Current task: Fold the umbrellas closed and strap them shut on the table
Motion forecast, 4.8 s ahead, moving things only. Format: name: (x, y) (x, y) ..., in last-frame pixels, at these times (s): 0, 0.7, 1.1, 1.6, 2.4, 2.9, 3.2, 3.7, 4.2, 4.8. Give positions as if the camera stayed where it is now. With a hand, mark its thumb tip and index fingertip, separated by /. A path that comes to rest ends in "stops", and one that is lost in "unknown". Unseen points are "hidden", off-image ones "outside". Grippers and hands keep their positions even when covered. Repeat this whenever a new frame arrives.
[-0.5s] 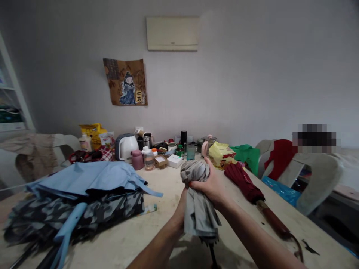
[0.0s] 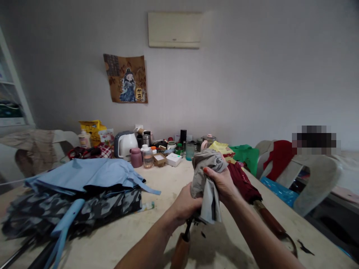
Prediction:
grey folding umbrella with wooden handle: (203, 191) (205, 189) (203, 185) (197, 190) (191, 177) (197, 181) (197, 181) (212, 177) (207, 185) (206, 184)
left hand: (214, 203)/(208, 187) (211, 211)/(208, 200) (209, 197)/(190, 168) (199, 198)/(204, 200) (194, 192)/(192, 185) (200, 194)/(199, 193) (197, 199)/(193, 187) (191, 180)/(189, 188) (175, 169)/(176, 176) (197, 184)/(192, 178)

